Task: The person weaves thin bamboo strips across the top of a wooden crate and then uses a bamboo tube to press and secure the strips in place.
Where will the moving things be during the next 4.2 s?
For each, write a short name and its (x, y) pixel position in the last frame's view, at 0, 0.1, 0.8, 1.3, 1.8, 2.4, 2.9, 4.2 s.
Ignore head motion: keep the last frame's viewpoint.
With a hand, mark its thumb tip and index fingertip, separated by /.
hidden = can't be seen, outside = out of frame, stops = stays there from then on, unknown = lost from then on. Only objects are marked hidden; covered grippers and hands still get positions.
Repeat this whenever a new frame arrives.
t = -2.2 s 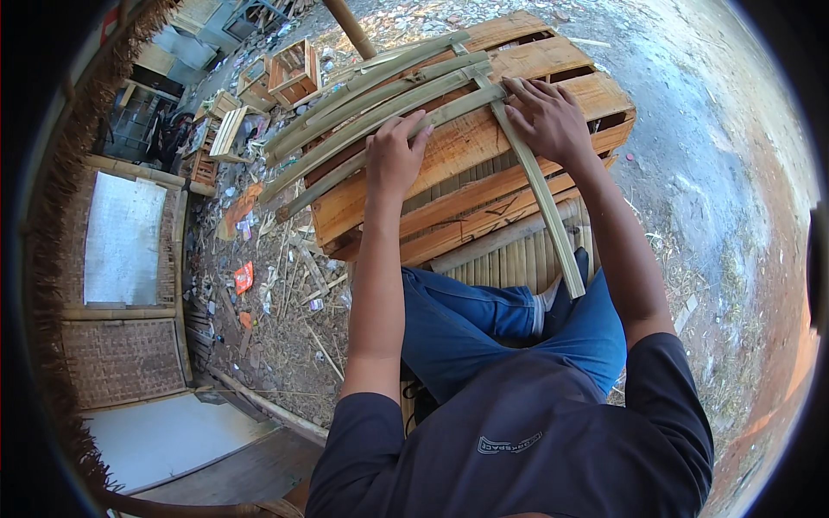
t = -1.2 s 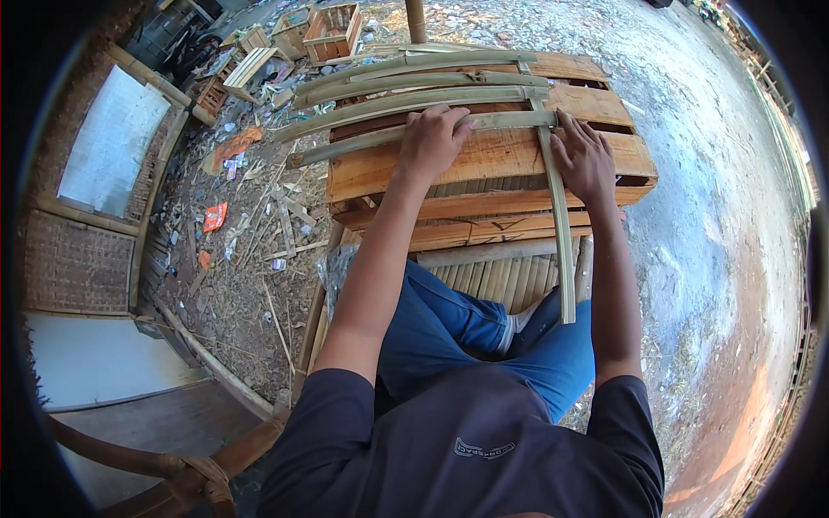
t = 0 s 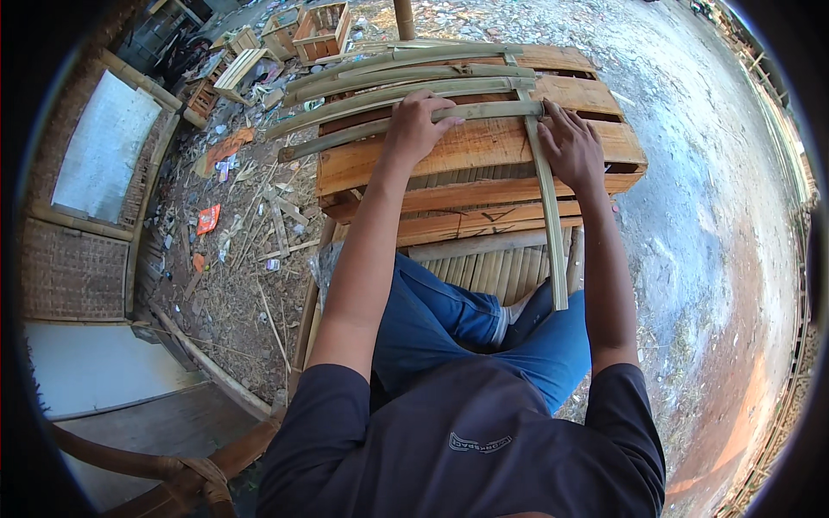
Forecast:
flat green bamboo strip: (405, 120) (407, 120) (405, 120) (403, 120) (411, 115) (443, 104) (441, 103) (450, 106)
left hand: (464, 122)/(451, 108) (464, 121)/(452, 108) (464, 120)/(451, 107) (465, 121)/(450, 100) (290, 241)/(277, 231) (337, 293)/(329, 287) (344, 267)/(343, 258) (342, 263)/(339, 258)

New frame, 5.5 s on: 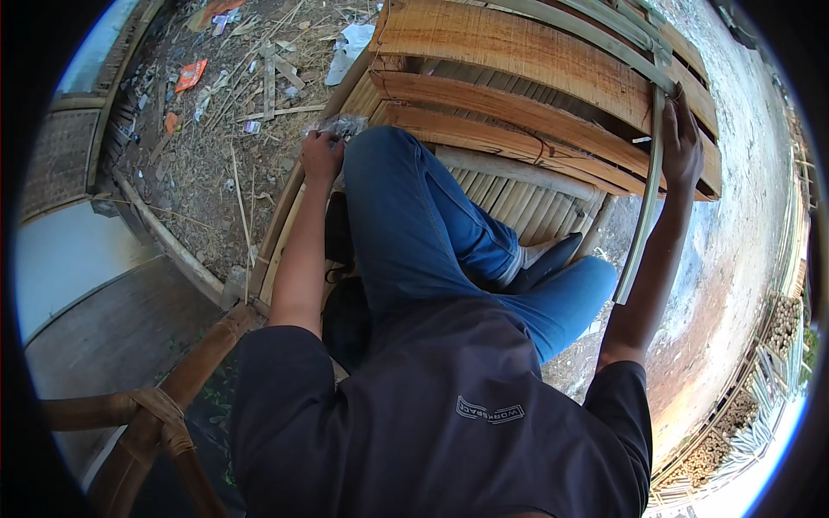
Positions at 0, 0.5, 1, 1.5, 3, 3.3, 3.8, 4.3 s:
thick bamboo tube: (521, 172) (521, 172) (521, 172) (521, 172) (521, 172) (510, 170) (580, 214) (639, 294)
left hand: (342, 142)/(337, 138) (333, 143)/(330, 140) (328, 141)/(323, 140) (304, 151)/(304, 151) (435, 197)/(433, 196) (435, 198)/(435, 197) (424, 197)/(423, 197) (501, 298)/(500, 299)
right hand: (670, 105)/(679, 86) (669, 103)/(677, 87) (670, 104)/(679, 86) (671, 104)/(680, 85) (539, 197)/(553, 171) (547, 178)/(548, 160) (579, 226)/(589, 209) (604, 344)/(610, 329)

